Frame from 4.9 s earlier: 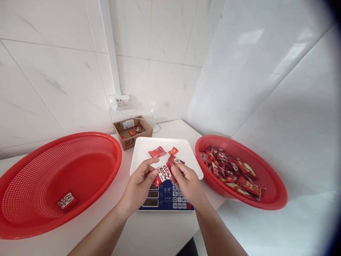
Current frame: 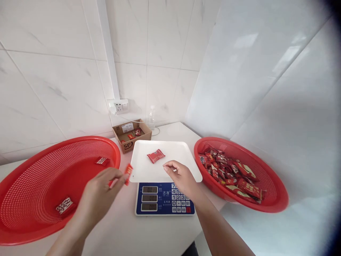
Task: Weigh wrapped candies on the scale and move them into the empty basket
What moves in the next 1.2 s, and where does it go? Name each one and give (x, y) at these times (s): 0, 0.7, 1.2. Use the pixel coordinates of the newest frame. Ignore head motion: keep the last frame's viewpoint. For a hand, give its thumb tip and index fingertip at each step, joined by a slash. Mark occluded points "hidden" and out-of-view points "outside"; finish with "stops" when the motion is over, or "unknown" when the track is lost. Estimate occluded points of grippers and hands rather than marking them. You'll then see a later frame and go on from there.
small orange-red candy: (128, 174) (101, 185) (101, 185)
bright red wrapped candy: (156, 156) (158, 159) (164, 172)
left hand: (126, 176)/(121, 184) (137, 175)/(136, 171) (157, 166)/(155, 178)
right hand: (165, 167)/(163, 170) (158, 158)/(156, 157) (171, 165)/(169, 173)

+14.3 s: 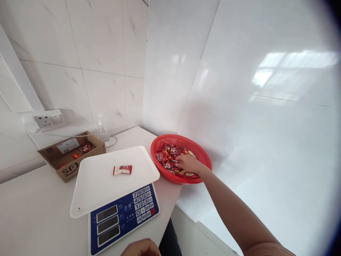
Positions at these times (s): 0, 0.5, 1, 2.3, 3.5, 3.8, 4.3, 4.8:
large red cartoon snack packet: hidden (182, 164) (168, 154) (121, 185) (127, 185) (129, 184) stops
right hand: (176, 164)/(174, 163) (182, 163)/(177, 160) (172, 150)/(169, 145) (133, 179)/(130, 168) (134, 184)/(131, 174) (138, 180)/(136, 170) (138, 176)/(139, 168) (139, 176)/(139, 168)

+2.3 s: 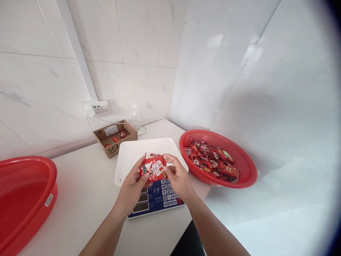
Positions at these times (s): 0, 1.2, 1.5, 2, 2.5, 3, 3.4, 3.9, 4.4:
large red cartoon snack packet: (154, 169) (160, 170) (161, 169) (162, 168) (162, 168) (162, 168) (160, 167) (160, 169) (155, 164)
left hand: (150, 170)/(144, 157) (151, 171)/(150, 173) (149, 169)/(150, 173) (151, 171)/(149, 176) (151, 171)/(150, 176) (150, 171)/(149, 176) (147, 169)/(148, 174) (150, 170)/(150, 173) (153, 168)/(150, 165)
right hand: (164, 166)/(162, 155) (166, 170)/(163, 161) (170, 167)/(167, 158) (171, 164)/(170, 157) (171, 164)/(170, 157) (171, 164)/(170, 157) (170, 163)/(167, 157) (169, 164)/(167, 158) (167, 168)/(166, 177)

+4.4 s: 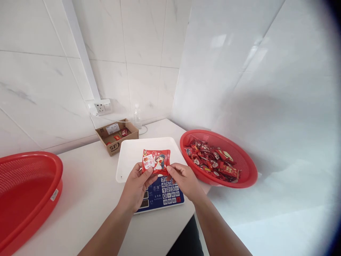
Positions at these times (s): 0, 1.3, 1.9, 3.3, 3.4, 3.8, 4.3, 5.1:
large red cartoon snack packet: (156, 162) (156, 162) (156, 163) (163, 169) (163, 169) (164, 171) (160, 176) (161, 178)
left hand: (153, 166)/(150, 162) (154, 167)/(150, 164) (154, 168)/(150, 164) (161, 175)/(158, 167) (161, 175)/(158, 167) (163, 176)/(159, 167) (159, 172)/(162, 167) (160, 172)/(162, 167)
right hand: (167, 166)/(167, 175) (168, 166)/(168, 176) (168, 166)/(168, 176) (168, 168)/(166, 168) (168, 168)/(166, 167) (168, 168)/(167, 168) (165, 173)/(166, 175) (165, 173)/(168, 178)

